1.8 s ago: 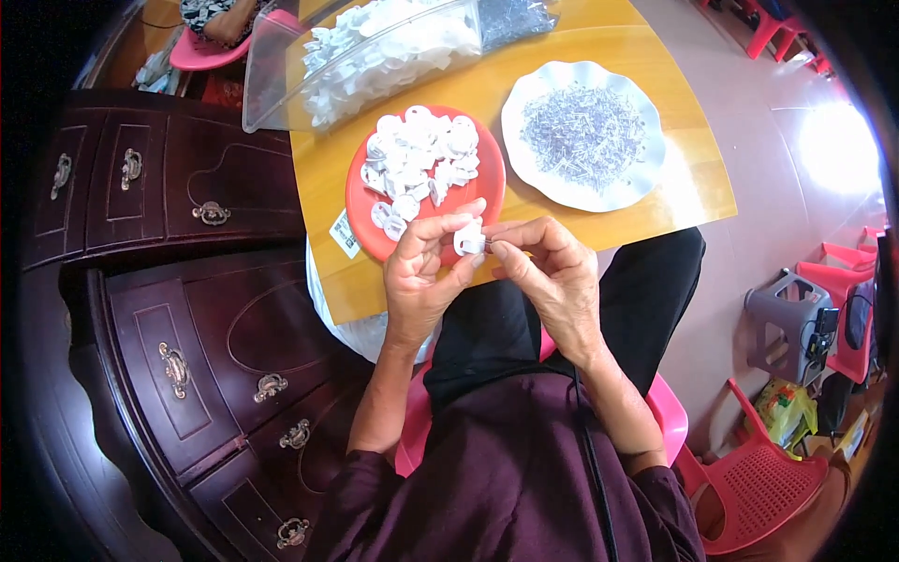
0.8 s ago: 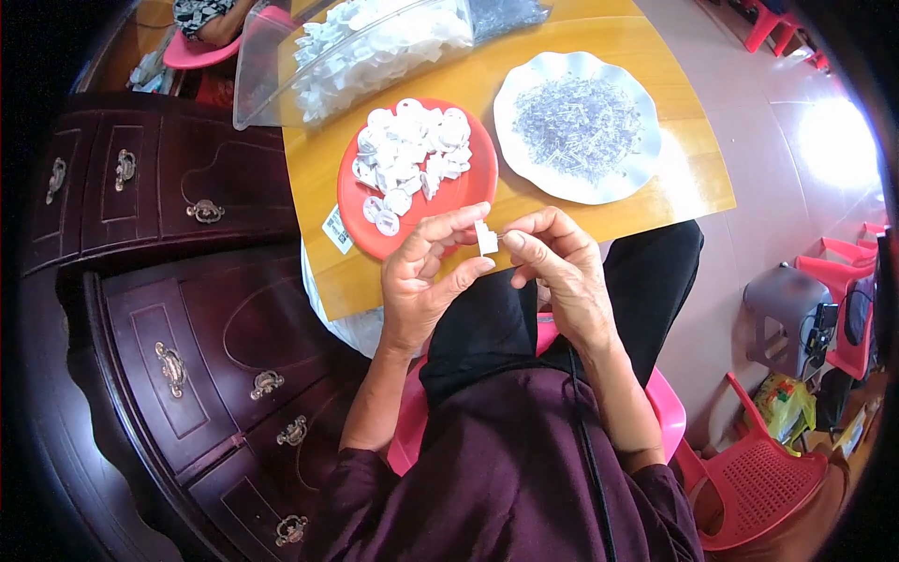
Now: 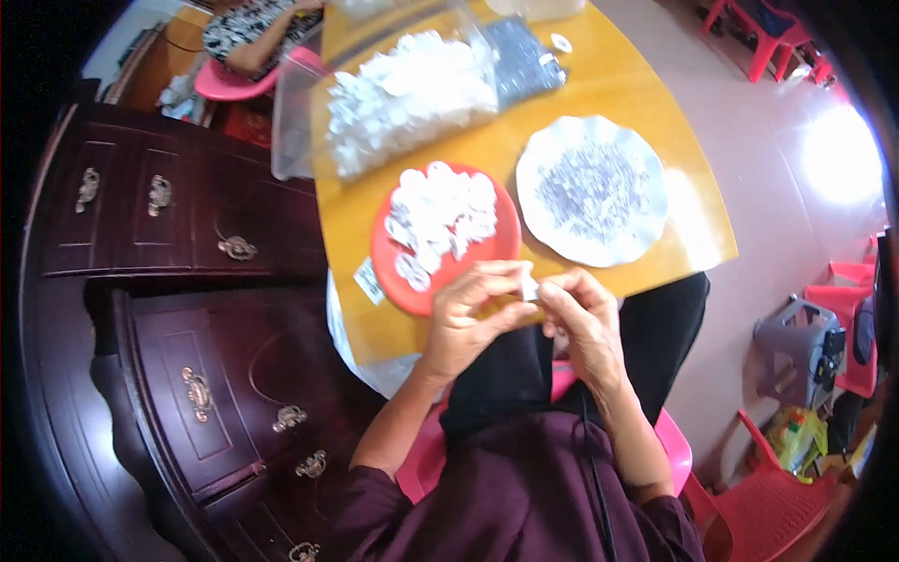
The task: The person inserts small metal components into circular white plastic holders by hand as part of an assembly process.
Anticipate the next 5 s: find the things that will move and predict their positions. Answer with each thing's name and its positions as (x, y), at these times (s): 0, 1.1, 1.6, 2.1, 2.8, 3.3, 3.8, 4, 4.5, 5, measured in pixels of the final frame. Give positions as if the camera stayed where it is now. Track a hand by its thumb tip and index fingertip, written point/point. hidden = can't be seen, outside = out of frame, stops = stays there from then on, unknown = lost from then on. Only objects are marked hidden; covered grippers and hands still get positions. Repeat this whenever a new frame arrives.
round white plastic holder: (419, 280) (419, 280) (419, 280) (419, 280) (419, 280) (419, 277) (444, 300) (451, 302) (465, 306) (470, 305)
small metal wire component: hidden hidden (563, 202) (536, 267) (498, 286) (484, 290) (474, 301) (473, 310) (481, 313) (486, 313)
left hand: (525, 308)/(522, 280) (574, 207)/(582, 193) (556, 204)/(549, 200) (526, 262)/(523, 260) (410, 267)/(402, 260) (430, 284)/(410, 265) (438, 309)/(434, 272) (443, 314)/(443, 276) (453, 316)/(458, 277) (458, 317)/(463, 278)
right hand: (547, 288)/(539, 288) (584, 287)/(571, 277) (586, 281)/(572, 271) (543, 276)/(540, 271) (510, 291)/(504, 289) (495, 296)/(492, 291) (488, 308)/(487, 300) (485, 319)/(485, 309) (488, 324)/(492, 310) (496, 321)/(494, 309)

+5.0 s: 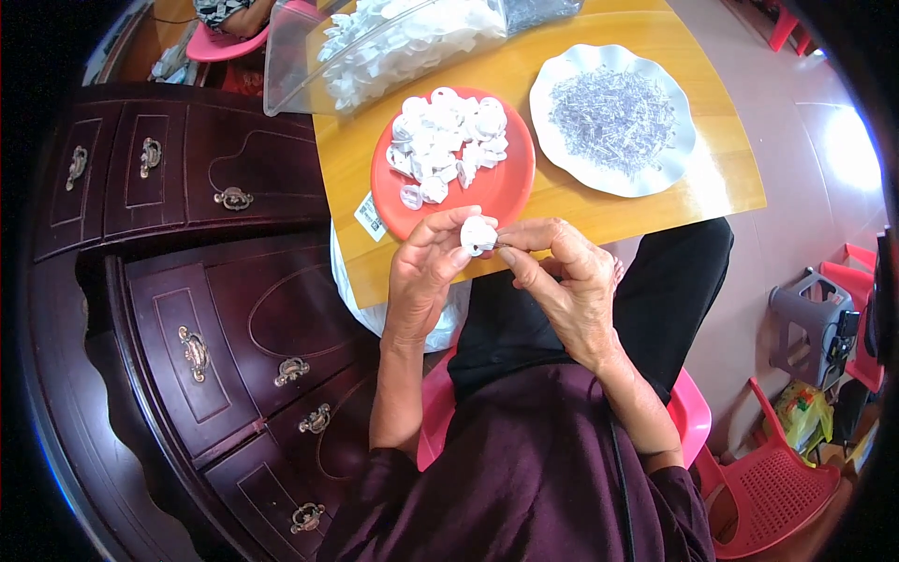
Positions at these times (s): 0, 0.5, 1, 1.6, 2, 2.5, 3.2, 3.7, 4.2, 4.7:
round white plastic holder: (479, 235) (485, 241) (496, 244) (503, 253) (514, 246) outside hidden hidden hidden hidden
small metal wire component: (497, 244) (503, 243) (510, 246) (516, 256) (524, 251) hidden hidden hidden hidden hidden
left hand: (465, 249)/(470, 207) (474, 255)/(476, 216) (483, 253)/(484, 217) (494, 265)/(497, 231) (505, 261)/(505, 235) (317, 22)/outside (593, 123)/(599, 100) (582, 124)/(589, 116) (581, 117)/(580, 107) (572, 234)/(577, 223)
right hand: (509, 254)/(506, 239) (517, 251)/(517, 239) (518, 254)/(516, 238) (527, 258)/(530, 257) (533, 252)/(535, 256) (570, 223)/(562, 210) (576, 224)/(568, 217) (557, 220)/(545, 214) (558, 224)/(549, 218) (577, 227)/(570, 220)

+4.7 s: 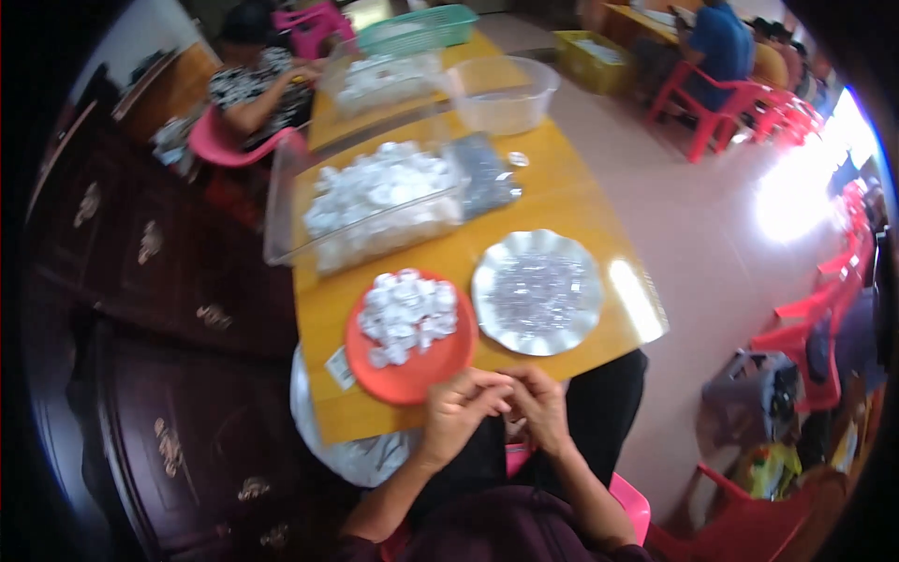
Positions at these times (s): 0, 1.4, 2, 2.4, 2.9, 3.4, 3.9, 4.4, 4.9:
round white plastic holder: hidden (384, 342) (384, 342) (384, 342) (375, 341) (416, 399) (429, 404) (432, 407) (441, 411)
small metal wire component: hidden (449, 408) (461, 416) (478, 400) (477, 402) (459, 403) (445, 410) (447, 413) (452, 416)
left hand: (499, 388)/(502, 379) (424, 409)/(435, 399) (451, 414)/(449, 411) (406, 382)/(401, 376) (384, 351)/(369, 335) (401, 408)/(408, 378) (418, 413)/(424, 382) (421, 414)/(430, 386) (437, 420)/(436, 392)
right hand: (504, 381)/(498, 376) (466, 409)/(458, 411) (470, 418)/(465, 417) (487, 405)/(484, 402) (489, 405)/(485, 403) (468, 408)/(467, 404) (452, 415)/(453, 408) (455, 421)/(456, 410) (461, 422)/(461, 410)

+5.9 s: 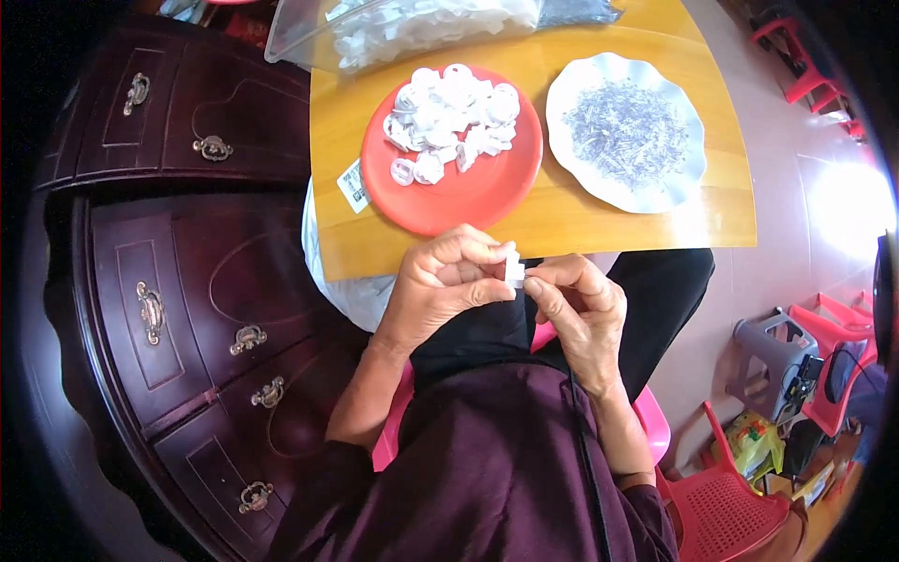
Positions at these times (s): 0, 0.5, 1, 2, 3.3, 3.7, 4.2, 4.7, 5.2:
round white plastic holder: (514, 270) (464, 61) hidden hidden hidden hidden hidden hidden hidden
round white plastic holder: (428, 169) (428, 169) (428, 169) (428, 169) (428, 169) (428, 169) (431, 178) (489, 225) (489, 227)
small metal wire component: hidden hidden hidden (551, 211) (508, 242) (516, 242) (519, 243) (509, 233) (508, 235)
left hand: (506, 292)/(505, 258) (456, 93)/(452, 63) (539, 82)/(549, 57) (533, 209)/(538, 211) (495, 245)/(492, 241) (438, 196)/(415, 163) (437, 196)/(418, 168) (491, 242)/(483, 203) (492, 247)/(489, 193)
right hand: (527, 284)/(532, 282) (548, 244)/(548, 228) (559, 237)/(554, 226) (561, 225)/(555, 200) (523, 252)/(517, 243) (528, 249)/(524, 244) (529, 251)/(526, 247) (517, 245)/(518, 234) (519, 243)/(518, 236)

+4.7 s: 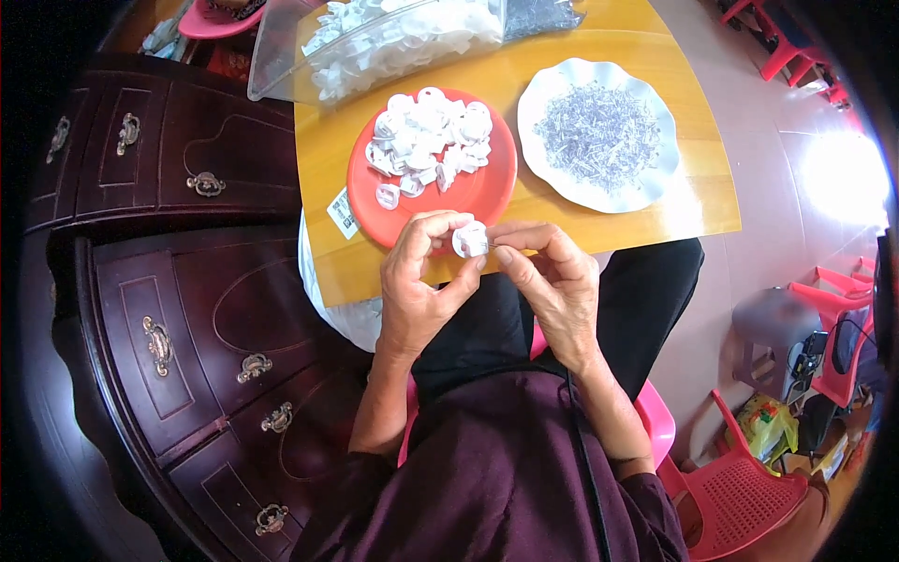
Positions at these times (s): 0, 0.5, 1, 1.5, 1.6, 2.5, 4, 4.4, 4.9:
round white plastic holder: (471, 239) (471, 240) (474, 241) (481, 243) (484, 245) (495, 251) hidden hidden hidden
small metal wire component: (490, 244) (490, 246) (493, 246) (495, 244) (496, 244) (509, 251) hidden hidden hidden
left hand: (476, 254)/(464, 218) (476, 259)/(468, 208) (477, 261)/(470, 212) (483, 263)/(481, 220) (486, 264)/(484, 221) (491, 278)/(489, 230) (559, 150)/(570, 132) (568, 157)/(573, 145) (546, 135)/(545, 129)
right hand: (499, 255)/(500, 244) (501, 253)/(499, 246) (503, 251)/(501, 244) (505, 252)/(506, 246) (505, 252)/(506, 246) (520, 254)/(516, 250) (561, 219)/(556, 210) (564, 222)/(559, 213) (563, 209)/(556, 201)

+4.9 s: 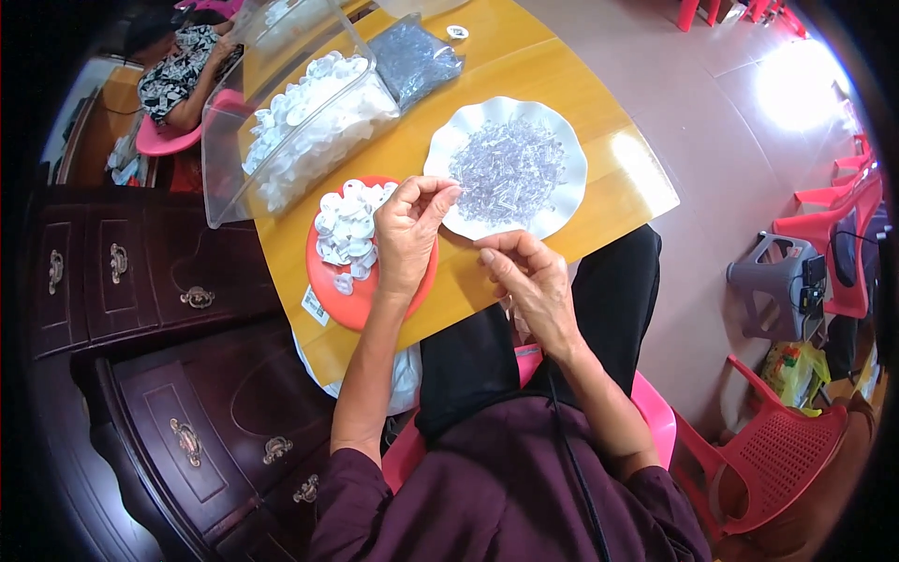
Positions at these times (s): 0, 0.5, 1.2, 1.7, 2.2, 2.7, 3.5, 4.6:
round white plastic holder: (344, 282) (344, 282) (344, 282) (344, 282) (344, 282) (378, 306) (414, 310) (426, 310)
small metal wire component: (462, 188) (458, 252) (434, 315) (422, 312) (434, 299) (427, 309) (432, 310) (437, 309)
left hand: (455, 193)/(452, 187) (447, 257)/(444, 247) (428, 323)/(424, 315) (415, 320)/(408, 315) (357, 288)/(332, 276) (383, 324)/(363, 290) (424, 329)/(400, 302) (428, 334)/(414, 306)
right hand: (487, 255)/(481, 249) (470, 259)/(464, 248) (438, 320)/(435, 320) (433, 314)/(427, 305) (447, 299)/(446, 298) (439, 308)/(438, 303) (443, 313)/(442, 309) (445, 313)/(447, 308)

